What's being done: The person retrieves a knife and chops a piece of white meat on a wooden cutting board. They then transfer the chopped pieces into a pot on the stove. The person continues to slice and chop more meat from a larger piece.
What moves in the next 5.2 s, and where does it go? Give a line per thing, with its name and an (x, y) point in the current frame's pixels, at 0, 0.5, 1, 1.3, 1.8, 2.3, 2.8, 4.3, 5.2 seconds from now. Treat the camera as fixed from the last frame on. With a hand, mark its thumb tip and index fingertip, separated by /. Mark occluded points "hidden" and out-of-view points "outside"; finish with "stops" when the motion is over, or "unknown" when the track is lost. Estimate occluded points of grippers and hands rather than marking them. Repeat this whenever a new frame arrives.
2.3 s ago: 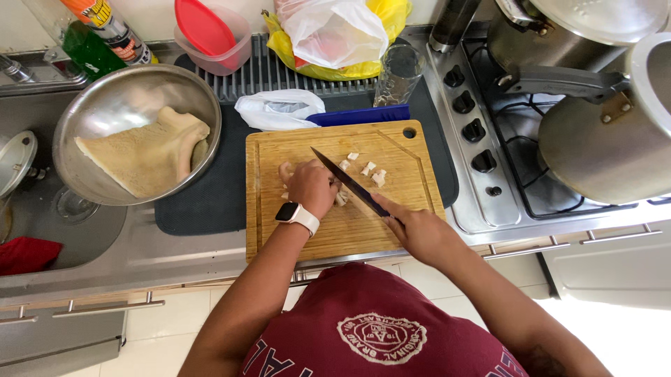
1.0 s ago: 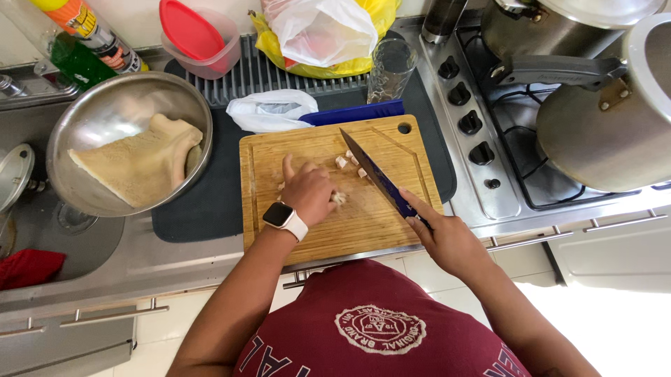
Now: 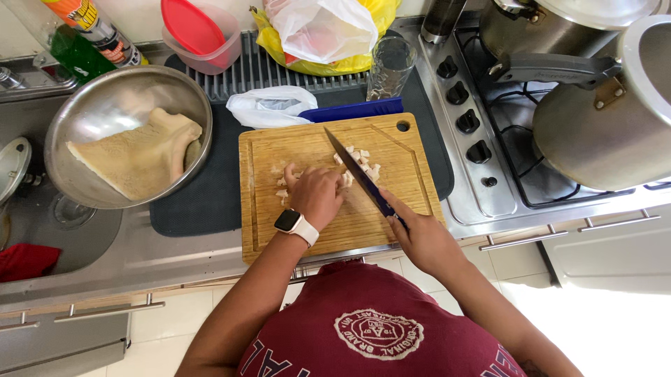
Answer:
blue kitchen knife: (372, 191) (366, 192) (346, 177) (363, 193) (408, 186) (384, 195) (355, 196) (369, 203) (378, 204)
small strips of white meat: (340, 183) (342, 183) (335, 180) (317, 180) (283, 178) (327, 182) (325, 185) (325, 189) (326, 190)
left hand: (340, 192)/(339, 190) (342, 187)/(340, 182) (334, 183)/(334, 176) (330, 178)/(329, 175) (342, 173)/(347, 159) (325, 173)/(326, 169) (326, 183)/(321, 174) (324, 184)/(321, 185) (322, 194)/(324, 190)
right hand: (394, 221)/(383, 194) (389, 222)/(378, 197) (371, 204)/(357, 182) (394, 220)/(377, 196) (435, 216)/(423, 187) (407, 225)/(395, 197) (382, 227)/(369, 202) (401, 222)/(383, 199) (401, 226)/(388, 202)

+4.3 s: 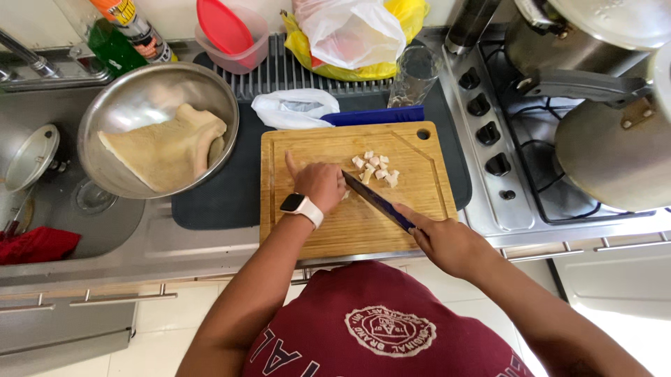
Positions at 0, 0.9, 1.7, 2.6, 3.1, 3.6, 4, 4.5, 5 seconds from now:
blue kitchen knife: (387, 208) (397, 209) (395, 210) (386, 213) (355, 180) (394, 193) (407, 197) (394, 204) (399, 199)
small strips of white meat: (345, 192) (343, 194) (350, 193) (347, 187) (347, 187) (352, 183) (339, 190) (324, 199) (342, 181)
left hand: (344, 187)/(340, 188) (338, 197)/(340, 193) (361, 202)/(343, 193) (350, 193)/(349, 189) (344, 190)/(344, 188) (351, 183)/(350, 183) (355, 174)/(365, 168) (320, 197)/(317, 188) (343, 188)/(341, 178)
right hand: (419, 229)/(401, 205) (419, 233)/(406, 208) (417, 237)/(406, 213) (412, 237)/(398, 215) (374, 201)/(363, 179) (420, 222)/(408, 198) (425, 222)/(417, 197) (413, 223)/(402, 199) (417, 226)/(409, 197)

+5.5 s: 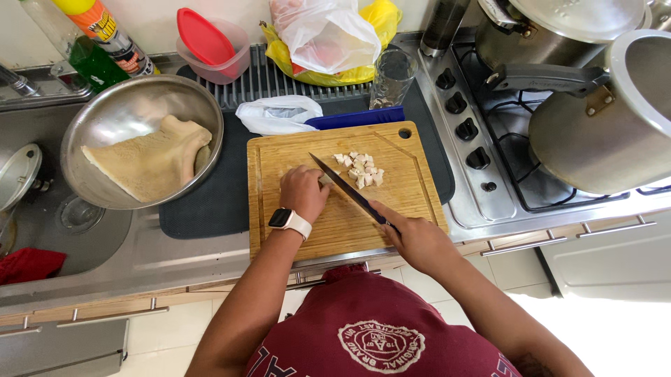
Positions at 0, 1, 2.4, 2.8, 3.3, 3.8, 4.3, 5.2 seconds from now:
blue kitchen knife: (361, 201) (355, 186) (367, 189) (365, 194) (394, 177) (370, 199) (360, 205) (390, 191)
small strips of white meat: (324, 180) (321, 178) (325, 180) (328, 180) (291, 184) (320, 198) (327, 194) (307, 194)
left hand: (328, 188)/(321, 177) (319, 183)/(317, 176) (326, 185)/(325, 176) (327, 186)/(325, 176) (352, 174)/(355, 163) (318, 203)/(318, 199) (329, 196)/(329, 193) (333, 171)/(335, 162)
right hand: (387, 228)/(375, 205) (379, 203)/(367, 181) (391, 217)/(381, 192) (388, 220)/(380, 196) (415, 209)/(409, 184) (392, 224)/(382, 200) (382, 230)/(372, 207) (412, 220)/(401, 195)

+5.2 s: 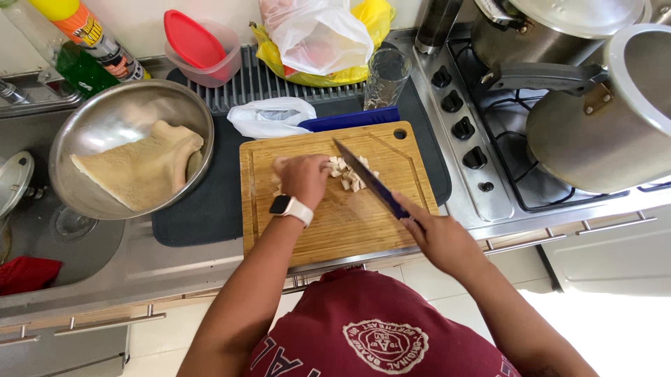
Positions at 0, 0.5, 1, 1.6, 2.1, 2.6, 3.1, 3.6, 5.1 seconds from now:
blue kitchen knife: (384, 194) (365, 209) (361, 202) (344, 201) (326, 187) (373, 202) (365, 203) (362, 204) (348, 211)
small strips of white meat: (301, 197) (289, 197) (316, 186) (321, 193) (319, 191) (325, 180) (310, 180) (294, 180) (304, 183)
left hand: (327, 173)/(329, 164) (287, 180)/(284, 169) (320, 181)/(319, 178) (322, 195)/(320, 190) (319, 193)/(318, 188) (329, 185)/(326, 182) (298, 184)/(296, 181) (297, 185)/(290, 180) (307, 188)/(301, 188)
right hand: (406, 223)/(395, 197) (386, 228)/(373, 206) (381, 225)/(372, 201) (373, 230)/(360, 206) (351, 213)/(337, 191) (399, 230)/(387, 206) (391, 228)/(379, 203) (383, 221)/(371, 198) (378, 235)/(363, 213)

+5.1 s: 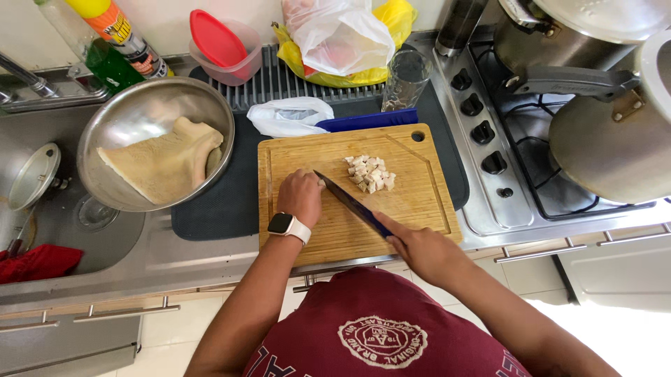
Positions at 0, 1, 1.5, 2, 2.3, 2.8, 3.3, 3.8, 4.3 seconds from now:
blue kitchen knife: (364, 213) (382, 206) (421, 191) (434, 184) (442, 185) (425, 177) (352, 194) (327, 194) (333, 197)
large slab of pale meat: (164, 160) (164, 160) (164, 160) (164, 160) (164, 160) (164, 160) (152, 160) (167, 148) (183, 114)
pile of diced white meat: (370, 174) (370, 174) (370, 171) (400, 173) (401, 170) (394, 170) stops
left hand: (322, 188)/(316, 188) (322, 194)/(320, 179) (348, 185)/(343, 154) (395, 199)/(378, 168) (394, 194)/(374, 154) (390, 190)/(379, 167) (208, 141)/(200, 143) (164, 147)/(156, 140) (163, 107)/(169, 88)
right hand: (394, 238)/(379, 215) (404, 229)/(392, 206) (445, 222)/(432, 197) (461, 219)/(442, 192) (467, 216)/(448, 189) (450, 215)/(437, 188) (372, 224)/(361, 194) (342, 227)/(337, 199) (349, 227)/(343, 199)

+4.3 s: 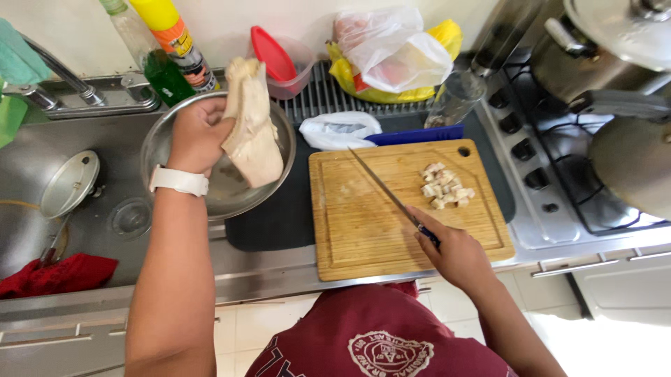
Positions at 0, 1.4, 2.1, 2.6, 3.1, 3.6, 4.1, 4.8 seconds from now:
blue kitchen knife: (403, 208) (462, 224) (438, 201) (444, 209) (428, 209) (419, 195) (430, 207) (404, 186)
large slab of pale meat: (250, 126) (346, 208) (350, 203) (356, 202) (341, 200) stops
left hand: (237, 119)/(243, 101) (330, 234)/(322, 213) (336, 196)/(309, 170) (342, 190)/(331, 159) (401, 205)/(396, 183) (399, 202)/(395, 182) (398, 208)/(397, 188) (396, 210)/(394, 188)
right hand: (421, 239)/(411, 211) (492, 256)/(474, 228) (459, 235)/(446, 208) (465, 250)/(454, 220) (448, 253)/(438, 227) (436, 234)/(427, 205) (443, 236)/(449, 209) (415, 213)/(418, 218)

